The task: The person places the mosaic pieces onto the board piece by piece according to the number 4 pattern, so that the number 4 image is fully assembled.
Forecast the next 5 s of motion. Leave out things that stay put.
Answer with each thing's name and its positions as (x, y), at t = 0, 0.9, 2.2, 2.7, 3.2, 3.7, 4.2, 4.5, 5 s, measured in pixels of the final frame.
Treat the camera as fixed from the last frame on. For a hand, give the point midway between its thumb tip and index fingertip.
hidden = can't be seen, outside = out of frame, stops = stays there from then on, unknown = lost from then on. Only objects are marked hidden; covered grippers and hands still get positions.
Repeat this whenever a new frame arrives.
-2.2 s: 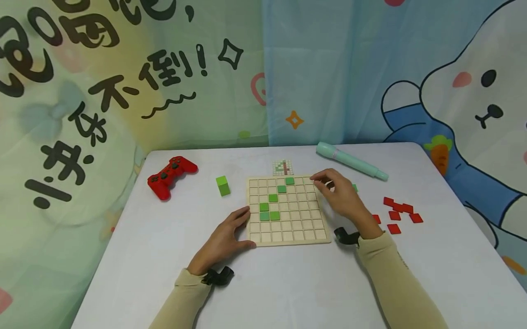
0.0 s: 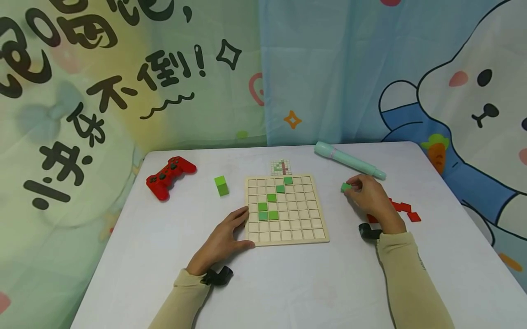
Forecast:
green square mosaic tile: (346, 187) (290, 213) (284, 215) stops
right hand: (350, 187) (296, 212) (311, 198) (414, 189) (423, 209) (417, 215) stops

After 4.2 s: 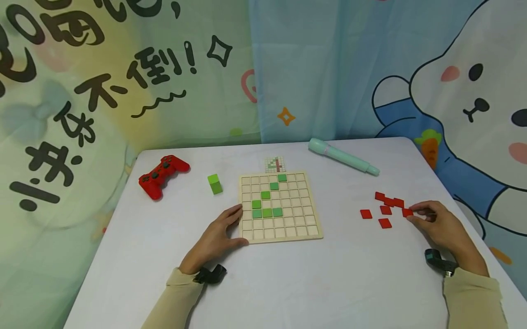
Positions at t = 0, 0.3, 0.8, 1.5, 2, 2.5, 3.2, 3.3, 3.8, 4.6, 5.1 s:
red square mosaic tile: (408, 213) (408, 213) (405, 213) (409, 212) (360, 190) (299, 178) (283, 184) stops
right hand: (411, 211) (411, 212) (409, 213) (411, 211) (365, 190) (304, 178) (289, 185) (289, 185) (288, 184) (364, 183) (368, 204)

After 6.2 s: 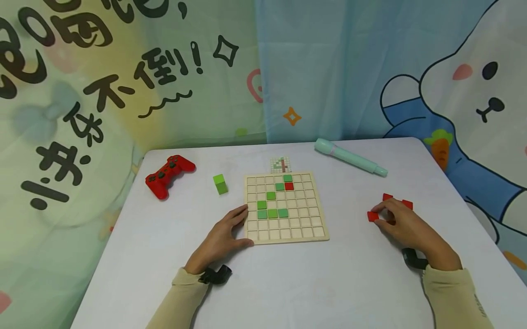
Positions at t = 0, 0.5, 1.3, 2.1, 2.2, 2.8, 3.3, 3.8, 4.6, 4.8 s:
red square mosaic tile: (373, 216) (359, 205) (292, 189) (291, 193) stops
right hand: (376, 216) (361, 207) (299, 188) (297, 192) (297, 193) (296, 196) (331, 178) (386, 203) (400, 223) (398, 225)

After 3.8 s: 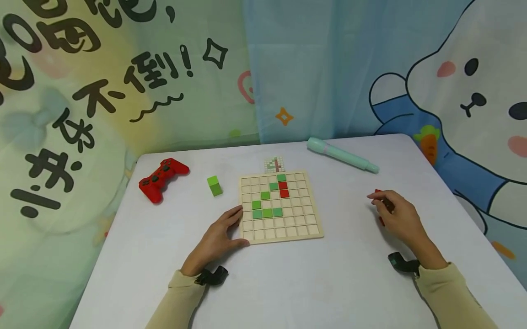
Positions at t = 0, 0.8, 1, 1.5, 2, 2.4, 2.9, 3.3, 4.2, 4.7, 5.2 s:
red square mosaic tile: (382, 221) (384, 220) (384, 220) (384, 217) (360, 205) (326, 195) (293, 198) (286, 201) stops
right hand: (377, 199) (391, 218) (389, 220) (390, 217) (366, 205) (334, 197) (300, 198) (293, 200) (293, 203) (329, 190) (384, 195)

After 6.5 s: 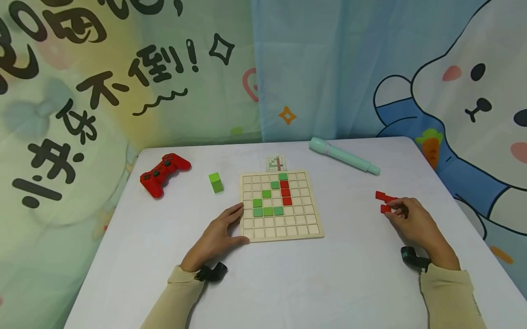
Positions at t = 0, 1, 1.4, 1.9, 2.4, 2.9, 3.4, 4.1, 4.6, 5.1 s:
red square mosaic tile: (385, 208) (331, 205) (298, 209) (288, 209) stops
right hand: (391, 210) (337, 206) (304, 209) (294, 210) (294, 212) (305, 201) (367, 193) (393, 192) (401, 197) (401, 202)

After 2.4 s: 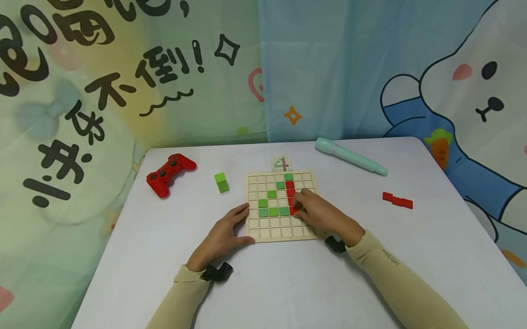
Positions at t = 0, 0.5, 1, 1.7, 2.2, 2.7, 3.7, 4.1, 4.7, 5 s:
red square mosaic tile: (408, 204) (408, 204) (408, 204) (408, 204) (408, 204) (408, 204) (406, 191) (364, 192) (305, 216) (299, 221)
right hand: (299, 213) (311, 201) (374, 194) (401, 194) (409, 199) (408, 203) (407, 192) (367, 195) (308, 216) (303, 221)

